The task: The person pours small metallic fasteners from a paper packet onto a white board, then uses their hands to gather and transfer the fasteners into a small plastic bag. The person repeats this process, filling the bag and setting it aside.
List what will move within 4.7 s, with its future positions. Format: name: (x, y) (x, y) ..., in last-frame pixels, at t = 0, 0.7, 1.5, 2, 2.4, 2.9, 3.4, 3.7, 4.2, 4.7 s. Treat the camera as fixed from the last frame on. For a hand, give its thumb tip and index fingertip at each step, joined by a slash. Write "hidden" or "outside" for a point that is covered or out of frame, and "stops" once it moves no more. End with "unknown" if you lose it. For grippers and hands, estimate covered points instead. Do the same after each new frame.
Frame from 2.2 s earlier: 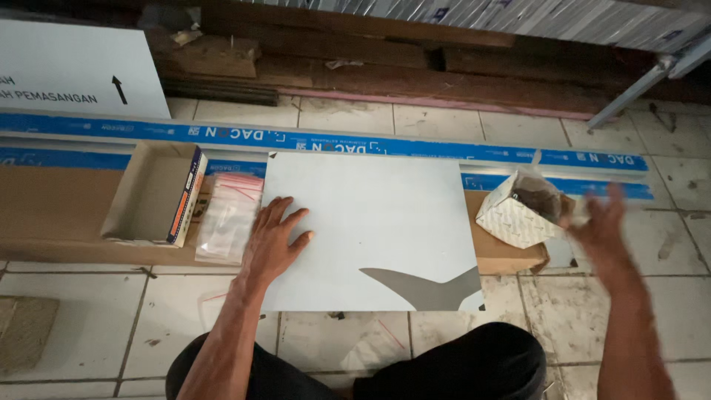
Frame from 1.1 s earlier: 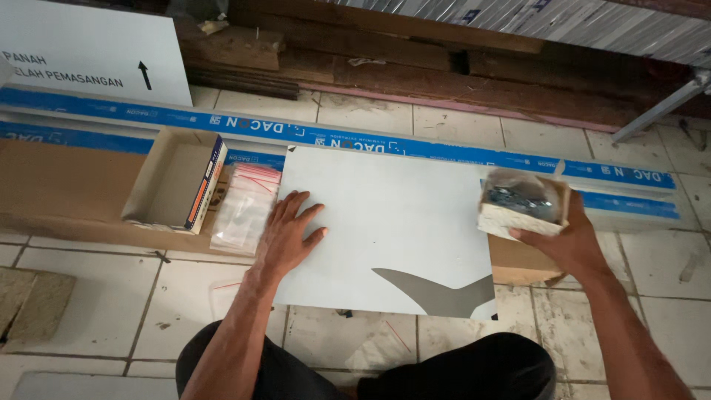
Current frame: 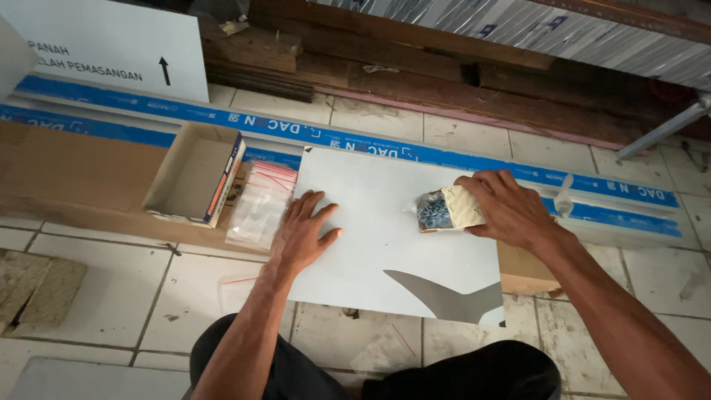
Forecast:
small cream paper box of screws: (450, 209) (448, 211) (449, 211) (451, 208) (459, 207) (483, 205) (552, 215) (568, 225) stops
pile of small bluish metal screws: (433, 212) (406, 228) (411, 226) stops
left hand: (338, 231)/(336, 207) (338, 231)/(336, 208) (338, 232)/(336, 207) (339, 231)/(336, 207) (339, 232)/(335, 207) (339, 232)/(336, 207) (339, 230)/(336, 206) (332, 228)/(333, 207) (290, 202)/(264, 170) (267, 194)/(263, 166)
right hand: (470, 231)/(460, 183) (471, 229)/(455, 185) (469, 220)/(446, 188) (472, 221)/(448, 187) (476, 230)/(462, 183) (491, 233)/(507, 181) (536, 220)/(560, 214) (553, 238)/(601, 235) (547, 243)/(597, 230) (648, 277)/(694, 266)

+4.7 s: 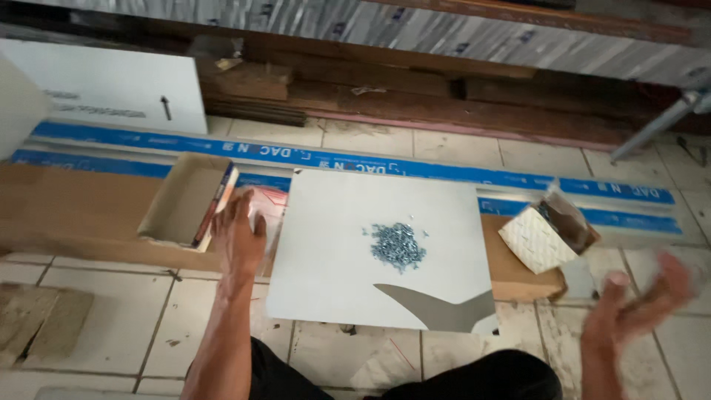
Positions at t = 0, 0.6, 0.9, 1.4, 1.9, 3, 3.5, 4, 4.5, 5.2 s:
small clear zip bag: (264, 207) (346, 238) (349, 246) (353, 254) (351, 248) stops
left hand: (258, 217)/(253, 191) (348, 256)/(345, 210) (361, 260)/(350, 209) (369, 272)/(362, 229) (362, 262)/(358, 222) (361, 265)/(357, 218) (360, 264)/(352, 218) (362, 257)/(347, 213) (362, 257)/(348, 214) (362, 262)/(350, 217)
right hand: (621, 276)/(665, 263) (368, 235)/(362, 232) (359, 245)/(351, 241) (373, 254)/(357, 242) (438, 236)/(433, 226) (399, 231)/(399, 223) (358, 239)/(357, 238) (409, 252)/(405, 235) (415, 234)/(414, 228) (411, 232)/(409, 223)

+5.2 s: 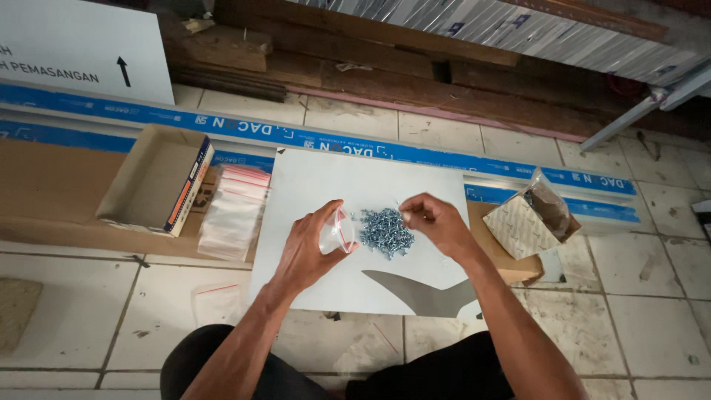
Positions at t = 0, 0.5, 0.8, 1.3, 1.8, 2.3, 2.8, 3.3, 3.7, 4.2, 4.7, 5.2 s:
small clear zip bag: (338, 232) (340, 233) (340, 233) (320, 223) (318, 222) (324, 225) (320, 224) (312, 220) stops
left hand: (353, 249)/(341, 201) (353, 250)/(344, 201) (355, 251)/(345, 203) (345, 232)/(325, 190) (334, 233)/(319, 188) (343, 238)/(325, 191) (342, 233)/(324, 194) (336, 227)/(313, 190) stops
right hand: (403, 218)/(401, 208) (408, 228)/(407, 217) (364, 232)/(356, 224) (372, 205)/(364, 197) (360, 226)/(356, 223) (338, 218)/(337, 211) (339, 202)/(333, 199) (370, 241)/(367, 235) (372, 239)/(366, 232) (358, 234)/(351, 230) (366, 235)/(358, 233) (356, 239)/(357, 237)

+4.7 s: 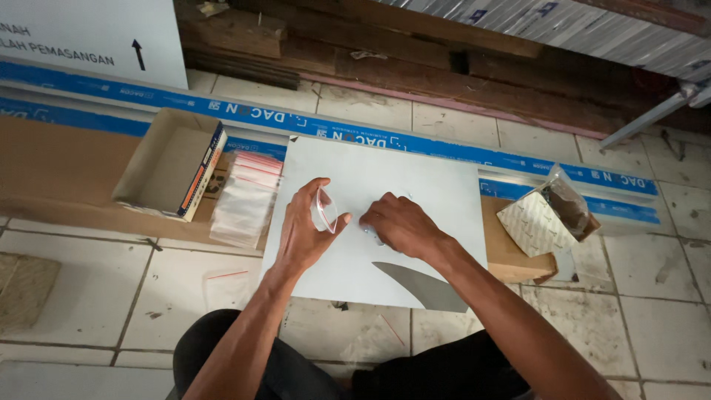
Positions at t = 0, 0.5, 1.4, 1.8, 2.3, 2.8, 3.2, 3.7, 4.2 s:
left hand: (347, 218)/(326, 180) (349, 218)/(328, 182) (354, 226)/(344, 185) (351, 214)/(326, 177) (348, 216)/(323, 179) (352, 218)/(328, 182) (356, 223)/(330, 184) (362, 226)/(341, 184) (352, 220)/(329, 181)
right hand: (378, 226)/(370, 225) (367, 230)/(368, 228) (337, 205)/(339, 204) (378, 214)/(377, 210) (369, 217)/(365, 213) (426, 187)/(424, 183) (413, 201)/(415, 199) (334, 210)/(331, 206) (362, 198)/(358, 198)

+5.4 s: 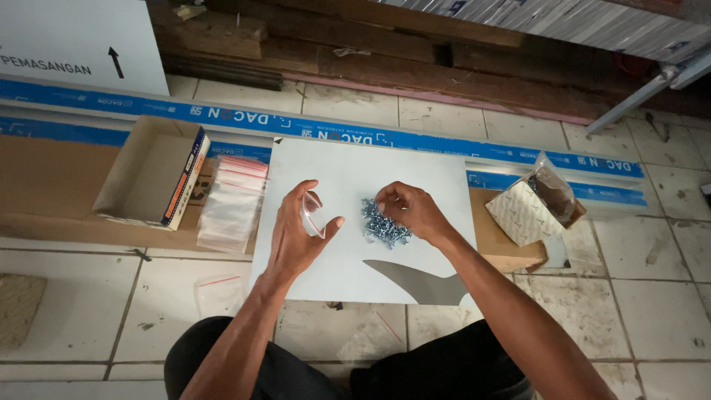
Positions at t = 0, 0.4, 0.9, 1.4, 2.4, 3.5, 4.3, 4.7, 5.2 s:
right hand: (379, 211)/(379, 200) (379, 205)/(379, 197) (326, 213)/(323, 205) (328, 216)/(326, 207) (372, 228)/(375, 230) (322, 220)/(327, 213) (375, 254)/(372, 250) (420, 229)/(419, 221) (410, 244)/(411, 241)

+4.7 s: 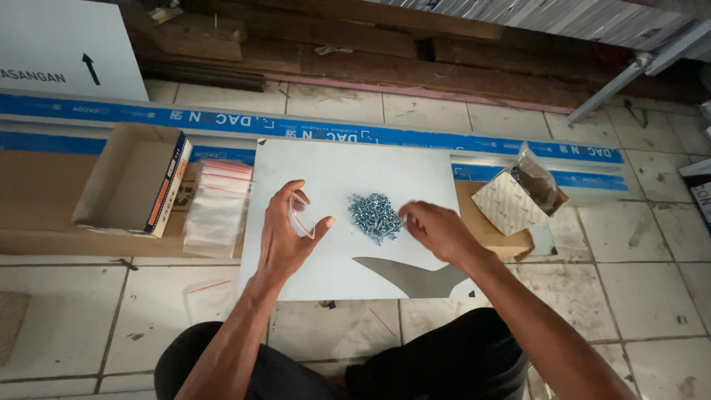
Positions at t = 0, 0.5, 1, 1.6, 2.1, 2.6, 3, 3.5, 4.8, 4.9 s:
right hand: (407, 224)/(405, 216) (398, 239)/(399, 236) (354, 206)/(355, 203) (309, 220)/(306, 212) (382, 250)/(384, 241) (386, 242)/(385, 241) (389, 243)/(385, 239) (392, 244)/(390, 242) (311, 221)/(314, 220) (310, 220)/(309, 220)

